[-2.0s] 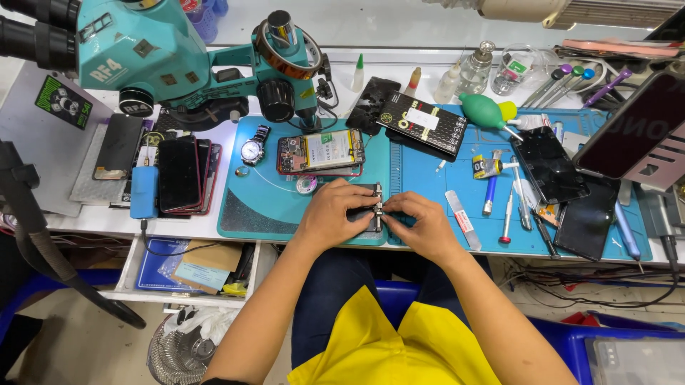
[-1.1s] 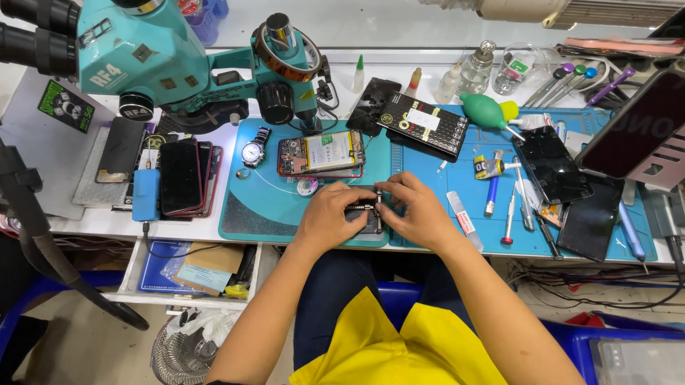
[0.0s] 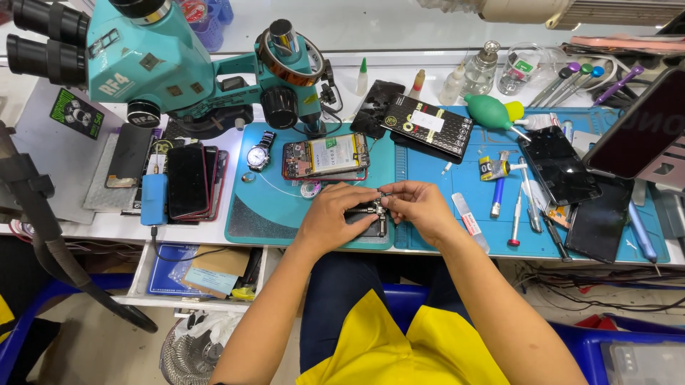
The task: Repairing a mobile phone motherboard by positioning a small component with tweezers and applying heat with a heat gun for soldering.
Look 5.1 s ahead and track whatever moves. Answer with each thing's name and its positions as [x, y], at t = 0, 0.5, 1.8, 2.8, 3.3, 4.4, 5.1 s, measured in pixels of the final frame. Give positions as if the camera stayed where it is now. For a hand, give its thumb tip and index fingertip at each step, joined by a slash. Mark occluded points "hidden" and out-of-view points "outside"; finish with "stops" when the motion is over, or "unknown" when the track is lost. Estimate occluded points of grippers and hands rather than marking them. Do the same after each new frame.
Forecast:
left hand: [374, 216]/[380, 197] [372, 215]/[377, 200] [373, 209]/[378, 202] [370, 199]/[379, 189] [369, 201]/[378, 189] [364, 197]/[371, 172] [366, 217]/[374, 191]
right hand: [385, 204]/[382, 192] [393, 205]/[390, 193] [389, 222]/[387, 216] [389, 220]/[386, 215] [383, 220]/[384, 195] [377, 220]/[379, 187] [377, 218]/[380, 185]

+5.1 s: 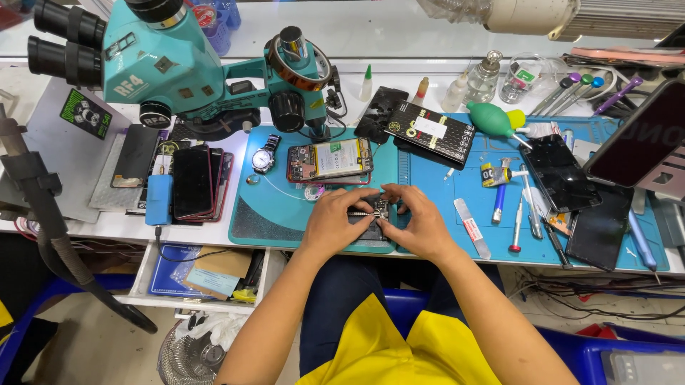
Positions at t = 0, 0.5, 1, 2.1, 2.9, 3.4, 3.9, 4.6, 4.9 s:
right hand: [380, 221]/[383, 189] [380, 221]/[383, 189] [380, 221]/[382, 190] [381, 220]/[383, 188] [383, 221]/[385, 188] [393, 211]/[386, 180] [395, 227]/[390, 195] [384, 229]/[384, 190] [385, 227]/[385, 189]

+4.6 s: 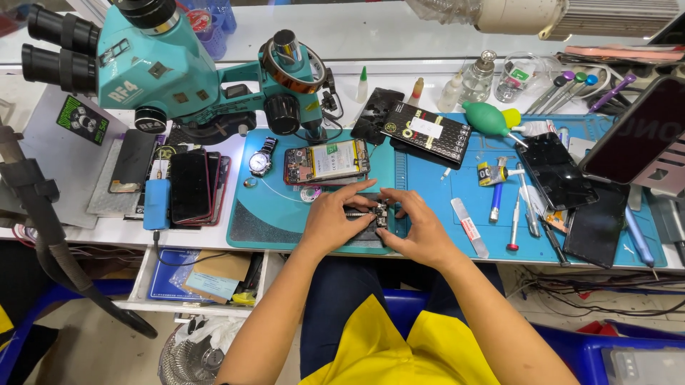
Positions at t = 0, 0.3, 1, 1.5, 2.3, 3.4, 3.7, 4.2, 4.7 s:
left hand: [368, 220]/[376, 183] [368, 223]/[376, 183] [366, 222]/[375, 190] [365, 221]/[372, 192] [365, 223]/[371, 191] [376, 228]/[381, 191] [375, 227]/[381, 185] [375, 228]/[380, 185] [343, 229]/[344, 189]
right hand: [382, 229]/[381, 190] [382, 227]/[382, 189] [381, 228]/[380, 188] [380, 228]/[379, 186] [380, 230]/[379, 184] [387, 229]/[387, 207] [388, 229]/[385, 209] [388, 230]/[387, 200] [398, 218]/[394, 193]

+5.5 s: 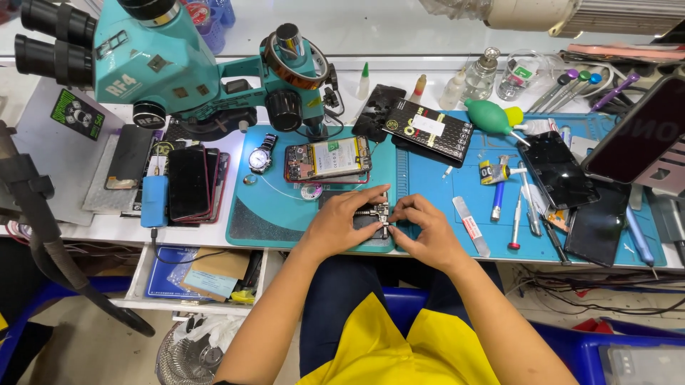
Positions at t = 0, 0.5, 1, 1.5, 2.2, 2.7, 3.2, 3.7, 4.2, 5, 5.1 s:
small circuit board with a long narrow arm: [382, 213] [382, 213] [382, 213] [382, 213] [380, 214] [325, 213] [331, 214] hidden hidden [373, 217] [373, 217]
left hand: [378, 225]/[389, 188] [382, 223]/[389, 185] [381, 228]/[384, 182] [381, 228]/[385, 181] [353, 229]/[350, 180] [321, 216]/[325, 190] [332, 217]/[327, 201] [332, 219]/[329, 199] [329, 220]/[325, 191] [211, 233]/[202, 232] [143, 241]/[111, 235]
right hand: [391, 227]/[391, 221] [391, 226]/[391, 223] [396, 225]/[393, 221] [398, 224]/[392, 218] [400, 218]/[389, 212] [344, 213]/[340, 214] [351, 213]/[348, 213] [349, 218]/[340, 214] [353, 222]/[343, 216] [357, 223]/[382, 220] [398, 227]/[411, 230]

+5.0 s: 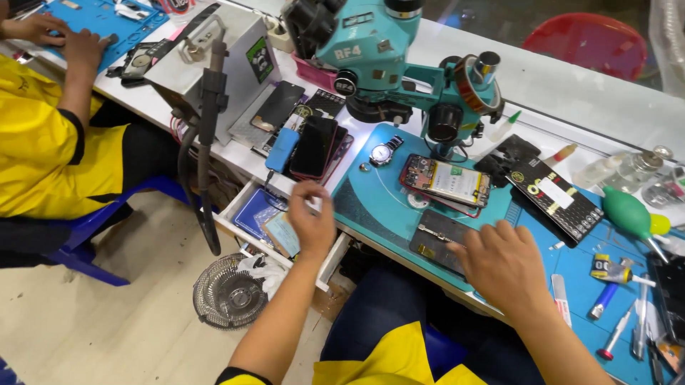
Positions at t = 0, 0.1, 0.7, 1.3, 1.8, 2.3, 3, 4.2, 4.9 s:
white drawer: [280, 227] [280, 227] [280, 227] [280, 227] [280, 227] [291, 237] [362, 239] stops
left hand: [324, 193]/[320, 189] [261, 175]/[243, 158] [234, 137]/[216, 128] [211, 195]/[221, 166] [263, 195]/[249, 182] [316, 269]/[313, 272] [374, 311]/[373, 308] [409, 362]/[413, 361] [424, 363]/[435, 359]
right hand: [455, 247]/[479, 256] [503, 269]/[511, 279] outside/[673, 384] outside outside [538, 327]/[536, 318] [602, 359]/[600, 351] outside outside

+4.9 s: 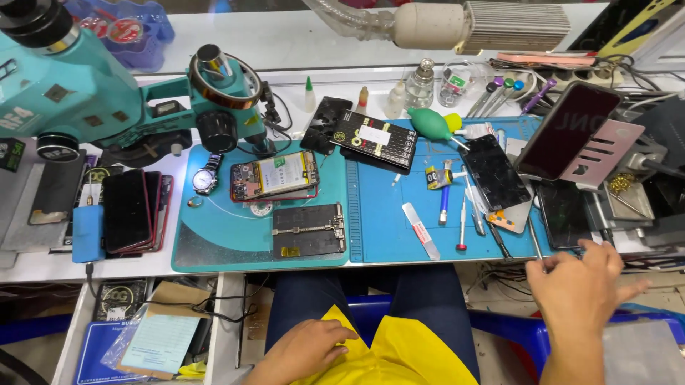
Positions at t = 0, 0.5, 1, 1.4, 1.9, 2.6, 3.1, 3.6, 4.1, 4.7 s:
small amber flux bottle: [362, 101] [362, 104] [364, 97] [393, 184] [402, 189] [405, 191] [407, 190] [407, 190] [404, 201] [374, 159]
metal tweezers: [535, 242] [549, 213] [562, 220] [445, 198] [443, 205] [447, 205] [451, 204] [447, 206] [446, 209] [471, 193]
left hand: [348, 350]/[359, 337] [377, 121]/[361, 97] [376, 100]/[371, 101] [398, 186]/[407, 162] [404, 191]/[415, 167] [410, 202]/[416, 184] [409, 201]/[423, 175] [408, 199]/[422, 174] [396, 202]/[422, 193] [380, 150]/[394, 143]
right hand: [537, 262]/[544, 272] [564, 208]/[576, 210] [562, 211]/[560, 205] [455, 212]/[449, 198] [452, 219]/[447, 206] [455, 217]/[448, 204] [459, 218]/[453, 204] [455, 219]/[449, 206] [458, 219]/[453, 209] [481, 203]/[470, 197]

